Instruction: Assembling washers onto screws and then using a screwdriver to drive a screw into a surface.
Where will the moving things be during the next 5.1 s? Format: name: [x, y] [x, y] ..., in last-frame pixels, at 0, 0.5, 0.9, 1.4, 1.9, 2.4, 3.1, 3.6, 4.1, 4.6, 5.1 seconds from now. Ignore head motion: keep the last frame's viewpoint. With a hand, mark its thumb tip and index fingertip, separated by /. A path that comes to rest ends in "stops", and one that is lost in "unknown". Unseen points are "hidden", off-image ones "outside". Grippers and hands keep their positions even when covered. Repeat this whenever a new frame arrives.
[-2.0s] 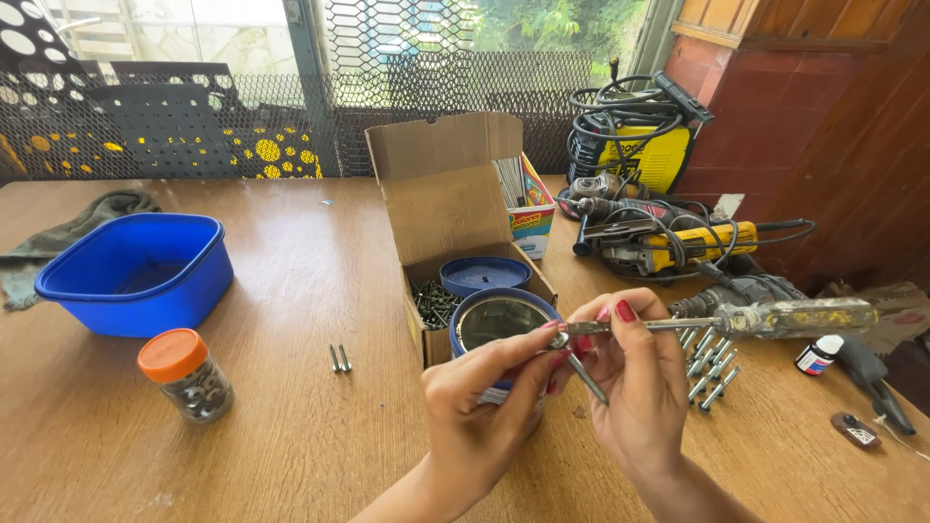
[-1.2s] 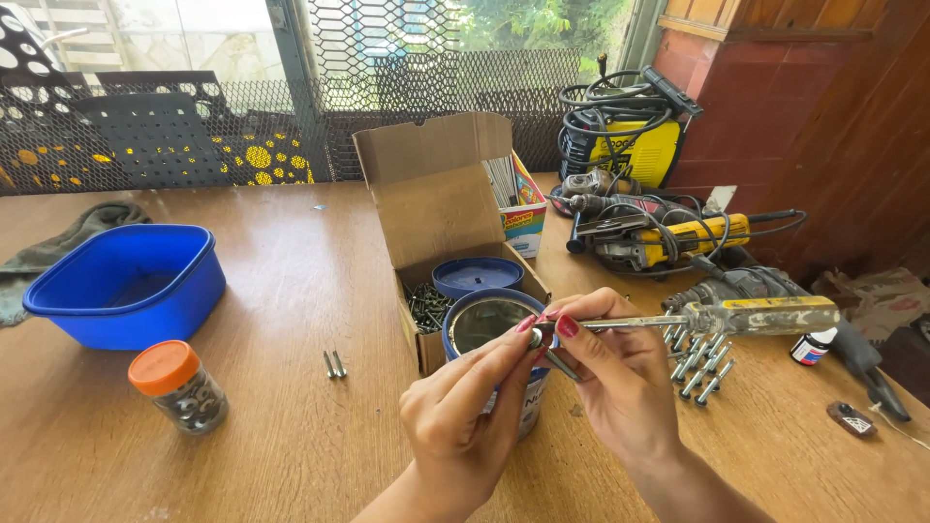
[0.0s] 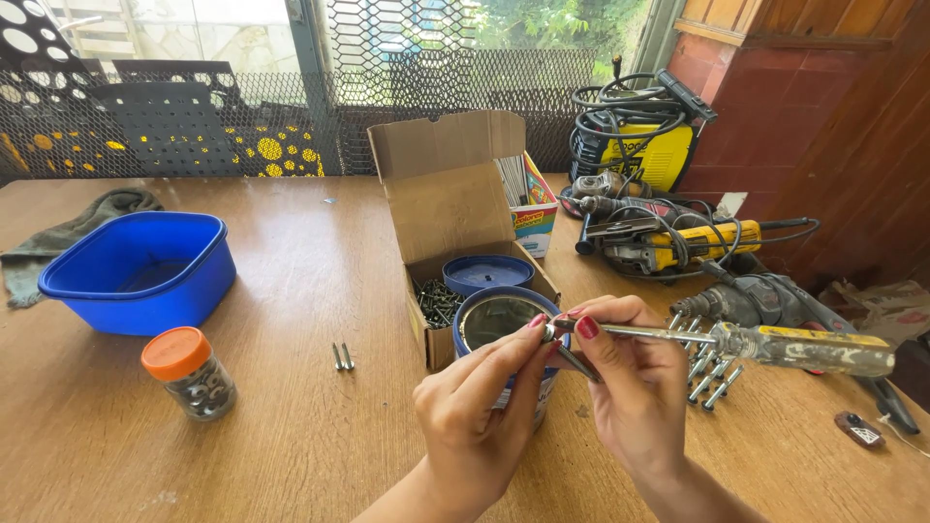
screwdriver with worn yellow handle: [724, 340] [729, 348] [733, 355] [720, 349] [726, 363] [729, 362] [731, 369] [736, 367] [746, 376] [743, 383] [738, 376]

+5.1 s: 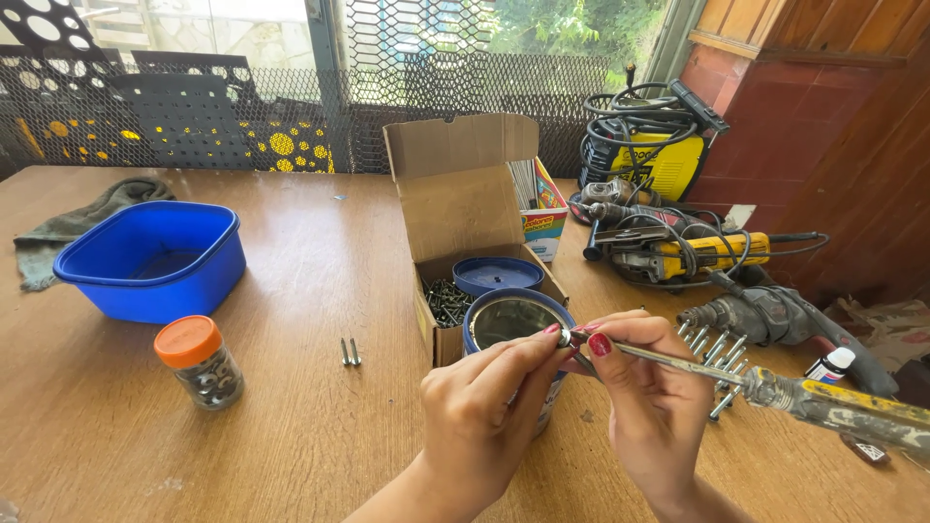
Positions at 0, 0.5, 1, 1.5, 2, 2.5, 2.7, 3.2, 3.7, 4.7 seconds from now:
screwdriver with worn yellow handle: [754, 384] [754, 383] [749, 374] [742, 346] [746, 354] [745, 360] [745, 359] [742, 359] [743, 363] [728, 340]
left hand: [556, 357]/[558, 337] [553, 350]/[553, 334] [552, 347]/[552, 332] [554, 345]/[562, 326] [558, 345]/[564, 326] [552, 344]/[562, 327] [550, 345]/[562, 326] [552, 343]/[561, 325] [555, 342]/[557, 326] [555, 341]/[560, 318]

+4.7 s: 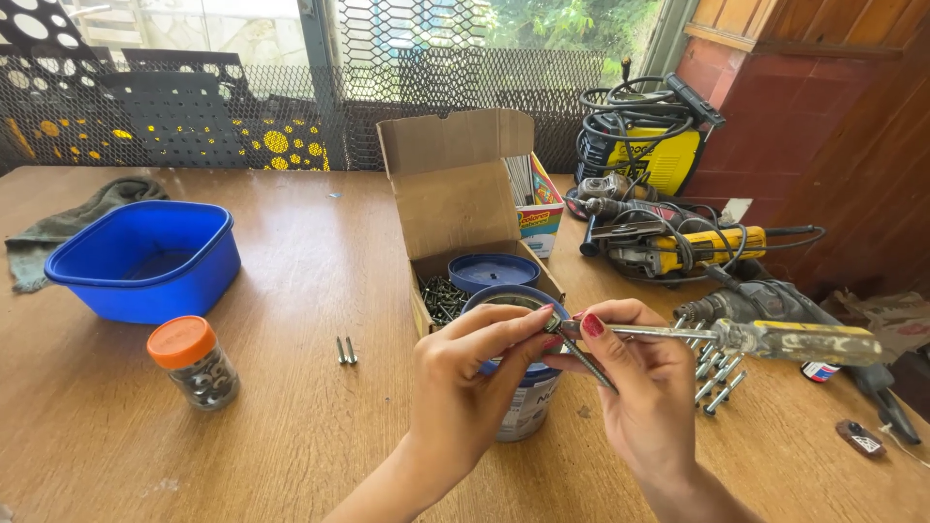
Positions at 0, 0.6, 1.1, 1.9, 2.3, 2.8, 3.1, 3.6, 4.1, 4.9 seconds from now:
screwdriver with worn yellow handle: [724, 336] [721, 351] [721, 354] [727, 355] [733, 361] [581, 301] [426, 409] [411, 473] [404, 472] [424, 471]
long silver screw with washer: [583, 357] [568, 340] [569, 342] [570, 342] [569, 338] [416, 320] [367, 328] [430, 336] [480, 341] [533, 331]
left hand: [550, 338]/[555, 315] [549, 336]/[548, 314] [550, 338]/[549, 316] [549, 339]/[551, 319] [548, 335]/[553, 317] [386, 283]/[381, 255] [342, 279]/[346, 265] [419, 286]/[413, 271] [473, 308]/[463, 285] [538, 333]/[537, 317]
right hand: [593, 326]/[584, 321] [589, 331]/[581, 321] [588, 334]/[581, 324] [588, 334]/[580, 323] [584, 339]/[574, 331] [513, 394]/[531, 421] [461, 474]/[496, 462] [457, 497]/[487, 486] [448, 465]/[476, 452] [528, 367]/[511, 360]

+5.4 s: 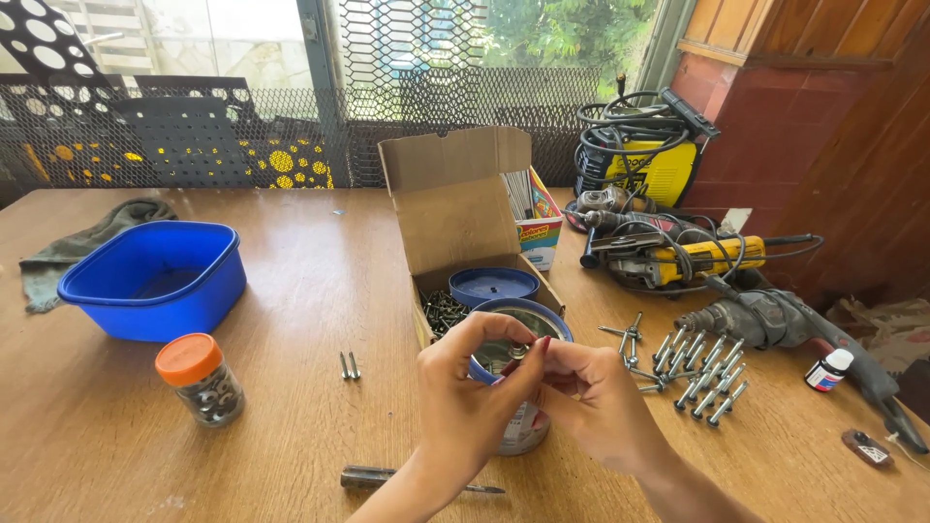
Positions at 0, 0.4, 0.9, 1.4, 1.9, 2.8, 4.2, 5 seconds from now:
long silver screw with washer: [522, 357] [543, 333] [534, 322] [540, 327] [550, 324] [538, 334] hidden hidden
left hand: [540, 342]/[528, 344] [563, 353]/[542, 327] [536, 330]/[549, 312] [544, 337]/[548, 324] [540, 334]/[529, 333] [537, 328]/[542, 318] [556, 368]/[549, 334] [557, 372]/[554, 342]
right hand: [519, 375]/[506, 377] [521, 368]/[554, 372] [531, 357]/[510, 339] [527, 363]/[523, 343] [536, 344]/[550, 339] [539, 326]/[535, 318] [610, 356]/[618, 337] [603, 335]/[603, 330]

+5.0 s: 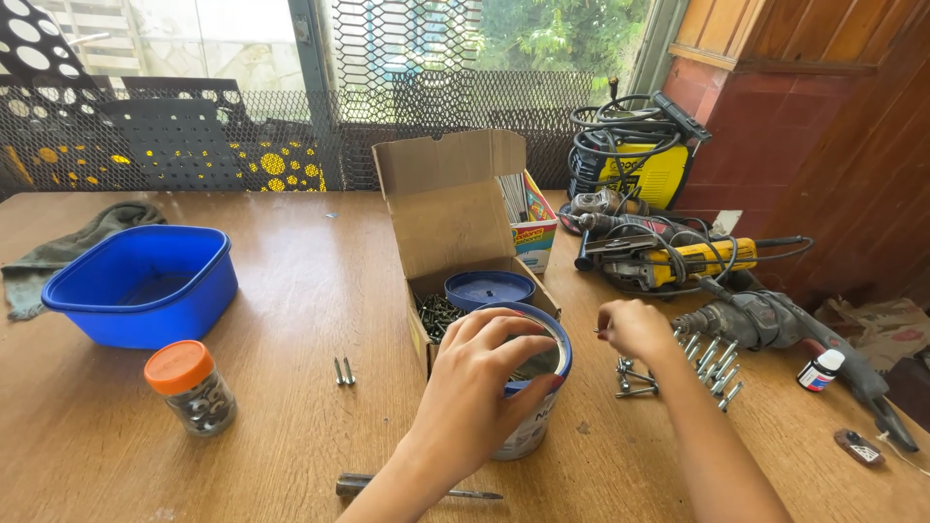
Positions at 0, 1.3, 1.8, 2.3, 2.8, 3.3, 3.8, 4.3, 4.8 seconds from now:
long silver screw with washer: [603, 333] [532, 351] [526, 346] [528, 344] [531, 338] [548, 340] [562, 340] [556, 370] [540, 373]
left hand: [558, 377]/[556, 347] [544, 344]/[536, 349] [530, 330]/[535, 331] [533, 335]/[539, 328] [538, 344]/[549, 331] [545, 349]/[550, 327] [553, 355]/[552, 328] [541, 349]/[544, 328] [523, 346]/[536, 329]
right hand: [601, 338]/[600, 333] [551, 346]/[535, 340] [532, 362]/[514, 351] [536, 363]/[518, 350] [536, 356]/[540, 346] [548, 347]/[563, 345] [583, 335]/[591, 330] [561, 371]/[565, 369] [549, 378]/[551, 378]

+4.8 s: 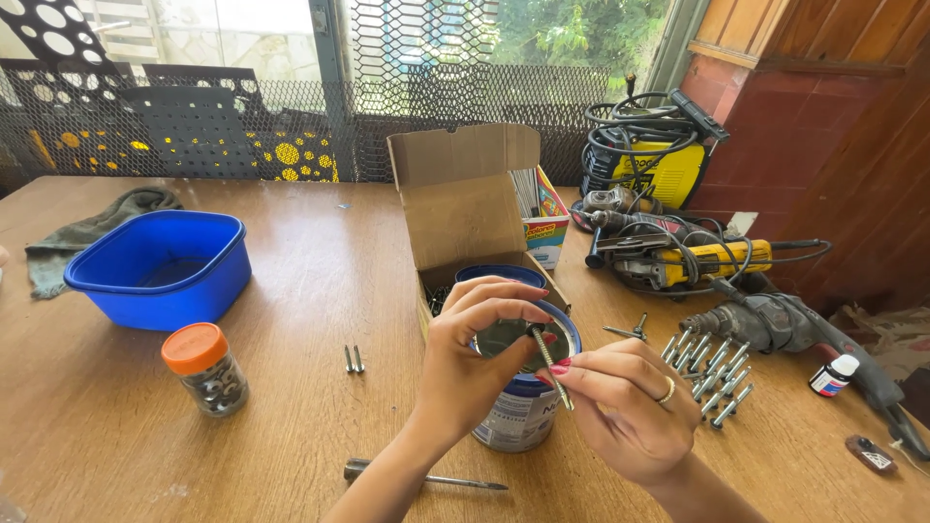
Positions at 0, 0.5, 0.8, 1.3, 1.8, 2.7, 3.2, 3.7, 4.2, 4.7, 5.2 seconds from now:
long silver screw with washer: [551, 366] [543, 338] [545, 334] hidden hidden hidden hidden hidden hidden hidden hidden
long silver screw with washer: hidden hidden hidden hidden hidden [562, 306] [526, 323] [533, 321] [537, 318] [560, 339] [560, 337]
left hand: [534, 339]/[548, 322] [559, 344]/[558, 324] [542, 339]/[544, 328] [517, 361]/[513, 351] [518, 358]/[511, 343] [551, 316]/[549, 309] [541, 313]/[536, 297] [550, 321]/[541, 300] [546, 323]/[546, 306] [558, 343]/[565, 321] [561, 340]/[568, 322]
right hand: [560, 372]/[562, 371] [553, 333]/[550, 328] [557, 331]/[553, 314] [597, 324]/[603, 315] [613, 327]/[613, 330] [567, 315]/[573, 306] [527, 347]/[510, 335] [525, 350]/[518, 334] [516, 359]/[523, 341] [536, 331]/[534, 313] [545, 329]/[548, 329]

